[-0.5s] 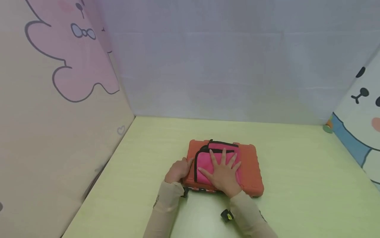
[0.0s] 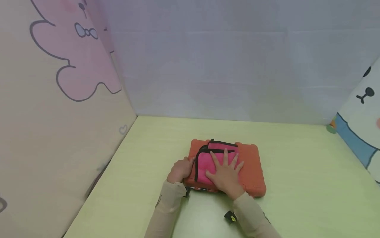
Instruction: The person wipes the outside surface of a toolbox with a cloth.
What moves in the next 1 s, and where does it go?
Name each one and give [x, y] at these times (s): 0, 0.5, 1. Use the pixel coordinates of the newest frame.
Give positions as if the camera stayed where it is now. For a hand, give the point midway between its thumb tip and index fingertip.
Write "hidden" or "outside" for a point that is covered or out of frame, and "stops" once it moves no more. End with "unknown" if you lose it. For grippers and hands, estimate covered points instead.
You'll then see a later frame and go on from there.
pink cloth with black trim: [217, 163] [241, 166] hidden
right hand: [208, 161] [232, 163] unknown

